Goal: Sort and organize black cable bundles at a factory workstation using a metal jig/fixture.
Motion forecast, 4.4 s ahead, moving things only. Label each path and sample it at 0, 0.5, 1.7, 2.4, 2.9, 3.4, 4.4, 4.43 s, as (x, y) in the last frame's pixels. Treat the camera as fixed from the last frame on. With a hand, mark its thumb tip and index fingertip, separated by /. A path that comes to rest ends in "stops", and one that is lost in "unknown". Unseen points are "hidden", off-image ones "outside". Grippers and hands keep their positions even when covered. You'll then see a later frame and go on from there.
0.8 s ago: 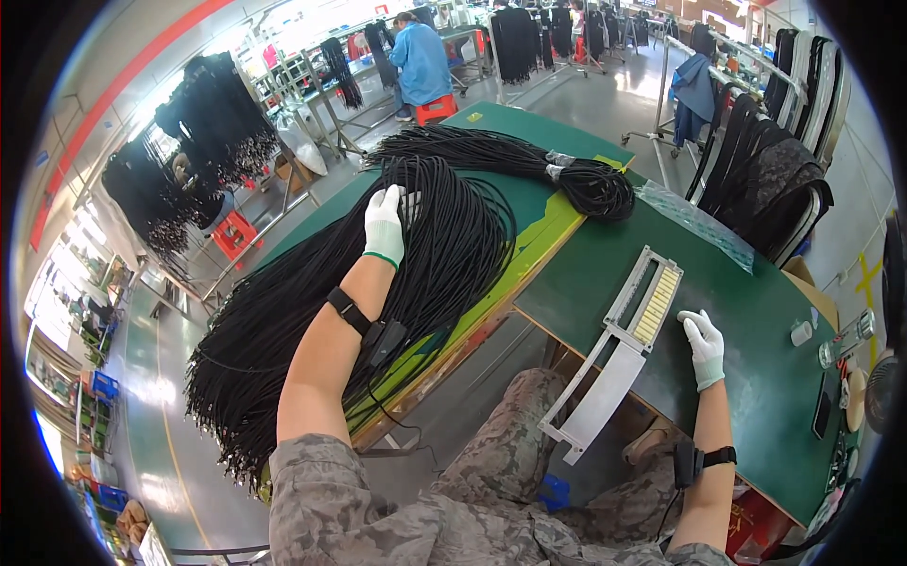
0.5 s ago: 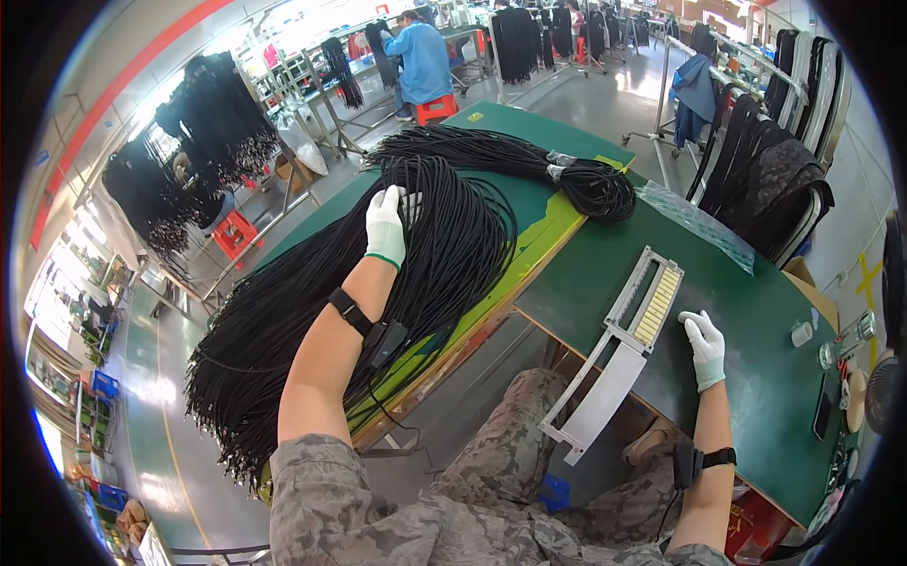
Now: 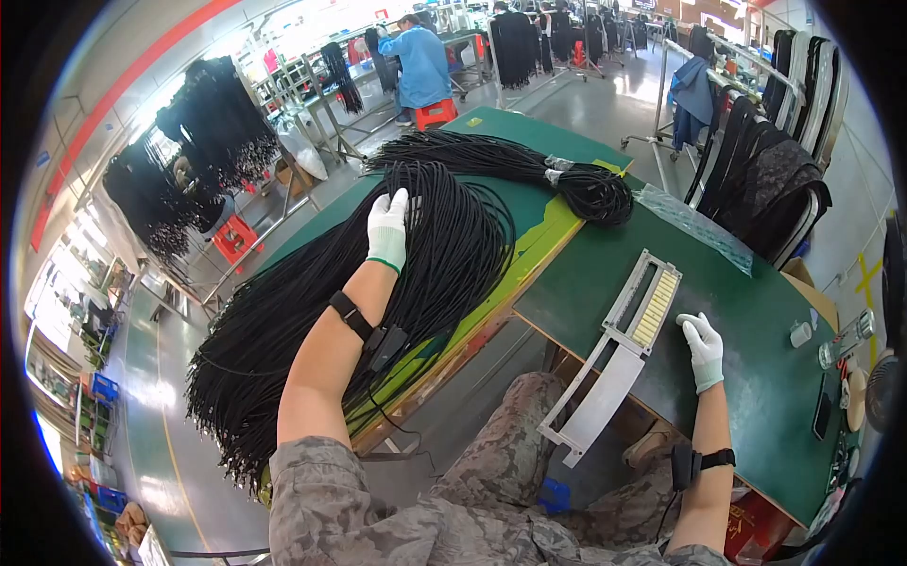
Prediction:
small bunch of black cables: hidden (394, 189) (360, 240) (306, 289) (456, 324) (517, 322) (705, 368) (714, 374)
left hand: (401, 189)/(405, 193) (420, 196)/(407, 199) (432, 340)/(431, 322) (231, 300)/(236, 281) (210, 269)/(214, 260) (267, 230)/(272, 225) (579, 269)/(581, 264) (604, 283)/(605, 277)
right hand: (686, 325)/(680, 321) (686, 325)/(679, 321) (429, 228)/(410, 235) (334, 182)/(347, 231) (714, 296)/(700, 302) (735, 351)/(722, 338) (829, 397)/(833, 395) (830, 402)/(835, 401)

